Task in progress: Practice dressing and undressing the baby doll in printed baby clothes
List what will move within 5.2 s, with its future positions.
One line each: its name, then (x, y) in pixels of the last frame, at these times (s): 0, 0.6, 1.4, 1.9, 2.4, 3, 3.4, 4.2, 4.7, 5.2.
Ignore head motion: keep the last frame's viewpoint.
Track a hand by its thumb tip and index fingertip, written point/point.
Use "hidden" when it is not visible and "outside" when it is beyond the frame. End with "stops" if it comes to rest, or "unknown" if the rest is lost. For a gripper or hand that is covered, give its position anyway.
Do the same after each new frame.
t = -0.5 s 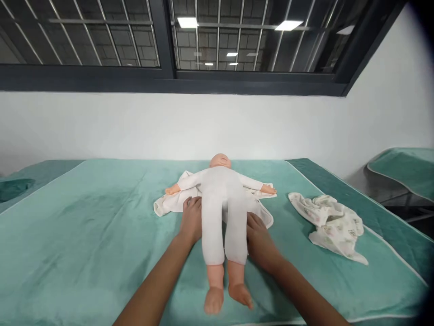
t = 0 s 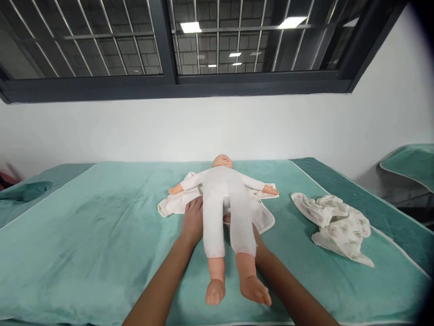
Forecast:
baby doll: (225, 190) (224, 197) (222, 205) (230, 204) (232, 202) (223, 205) (223, 203) (220, 197) stops
printed baby shirt: (254, 206) (254, 210) (194, 212) (199, 214) (202, 212) (197, 208) (198, 209) (197, 208) (203, 205) (202, 208)
left hand: (209, 211)/(215, 206) (192, 235)/(201, 233) (172, 210)/(172, 215) (174, 211)/(175, 214) (176, 185)/(174, 187) (193, 175)/(191, 178) (195, 178)/(191, 182) (204, 173)/(203, 176) (196, 194)/(194, 200) (168, 210)/(167, 198)
right hand: (231, 223)/(222, 217) (267, 239)/(253, 238) (193, 194)/(194, 187) (194, 184)/(196, 180) (197, 181)/(199, 178) (198, 185)/(197, 181) (221, 182)/(223, 182) (230, 184)/(229, 185) unknown

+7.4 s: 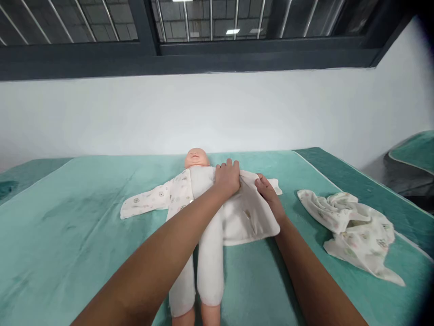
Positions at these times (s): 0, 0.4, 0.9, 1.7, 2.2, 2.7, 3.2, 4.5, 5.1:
baby doll: (205, 186) (200, 206) (200, 206) (200, 206) (200, 206) (195, 194) (199, 189) stops
printed baby shirt: (237, 210) (225, 200) (184, 211) (188, 219) (188, 219) (182, 191) stops
printed baby pants: (356, 228) (356, 228) (356, 228) (354, 212) (343, 239) (330, 234) (304, 216) hidden hidden
left hand: (236, 178)/(236, 167) (218, 171)/(226, 171) (196, 168)/(199, 167) (237, 208)/(246, 209) (167, 208)/(164, 202) (185, 181)/(188, 175) (184, 205)/(186, 190) unknown
right hand: (256, 179)/(251, 180) (232, 205)/(226, 192) (207, 245)/(201, 223) (327, 225)/(326, 214) (254, 213)/(256, 201) (216, 173)/(216, 179) (301, 207)/(306, 194) unknown

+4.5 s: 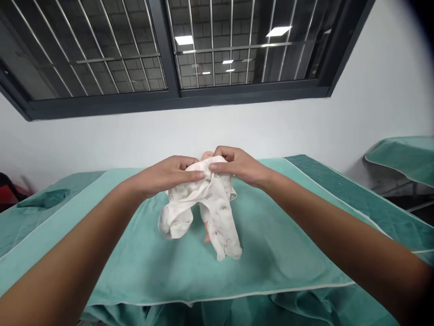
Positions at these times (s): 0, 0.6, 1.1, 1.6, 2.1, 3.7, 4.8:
baby doll: (207, 155) (207, 155) (207, 155) (207, 155) (207, 155) (207, 155) (215, 178)
printed baby pants: (205, 199) (192, 212) (194, 211) (202, 209) (203, 219) (220, 240) (214, 211)
left hand: (205, 182)/(204, 179) (202, 160)/(205, 163) (200, 164)/(207, 165) (201, 168)/(208, 172) (206, 186)/(215, 183) (228, 218)/(228, 217) (219, 189)/(223, 186)
right hand: (210, 165)/(219, 164) (201, 180)/(198, 186) (201, 178)/(199, 179) (206, 180)/(199, 183) (216, 194)/(207, 196) (234, 217)/(232, 222) (233, 198)/(235, 199)

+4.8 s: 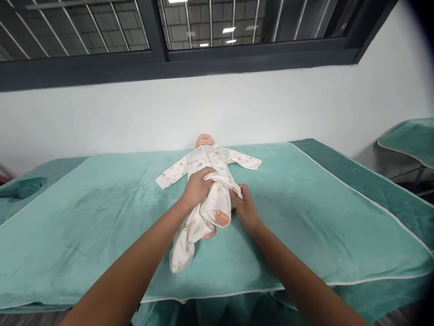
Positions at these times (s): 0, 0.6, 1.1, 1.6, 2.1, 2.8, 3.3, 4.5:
printed baby pants: (207, 210) (202, 205) (206, 198) (203, 201) (207, 201) stops
left hand: (214, 180)/(219, 177) (209, 176)/(209, 178) (210, 173)/(209, 176) (202, 168)/(201, 175) (211, 180)/(213, 180) (213, 189)/(212, 179) (206, 181)/(207, 181) (204, 191)/(207, 188)
right hand: (231, 190)/(234, 191) (208, 184)/(209, 183) (214, 172)/(219, 175) (205, 189)/(204, 181) (211, 175)/(210, 175) (214, 175)/(214, 178) (210, 179)/(209, 178) (208, 193)/(206, 191)

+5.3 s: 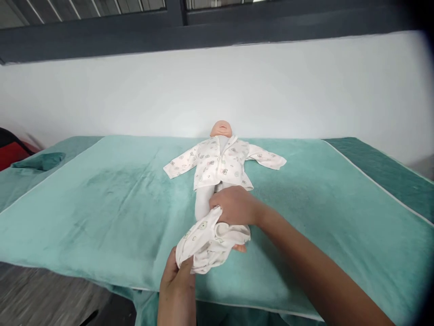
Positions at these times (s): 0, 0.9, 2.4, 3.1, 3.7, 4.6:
baby doll: (220, 172) hidden (218, 171) (214, 162) stops
printed baby shirt: (221, 162) (221, 162) (221, 162) (221, 162) (219, 150) hidden
printed baby pants: (210, 241) (215, 227) (205, 221) (210, 207) (215, 212) (215, 212)
left hand: (199, 244)/(195, 230) (198, 220)/(200, 211) (191, 214)/(189, 217) (191, 184)/(193, 184) (211, 174)/(214, 171) unknown

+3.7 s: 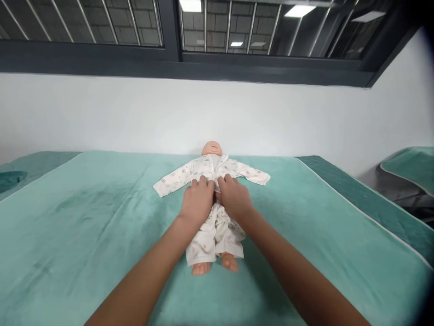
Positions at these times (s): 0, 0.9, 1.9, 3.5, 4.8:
printed baby shirt: (214, 169) hidden (182, 171) stops
printed baby pants: (214, 234) (214, 234) (213, 220) (214, 209) (211, 206)
right hand: (219, 192)/(220, 189) (231, 209)/(233, 210) (233, 188)/(229, 180) (230, 178)/(235, 179) (227, 164)/(226, 165)

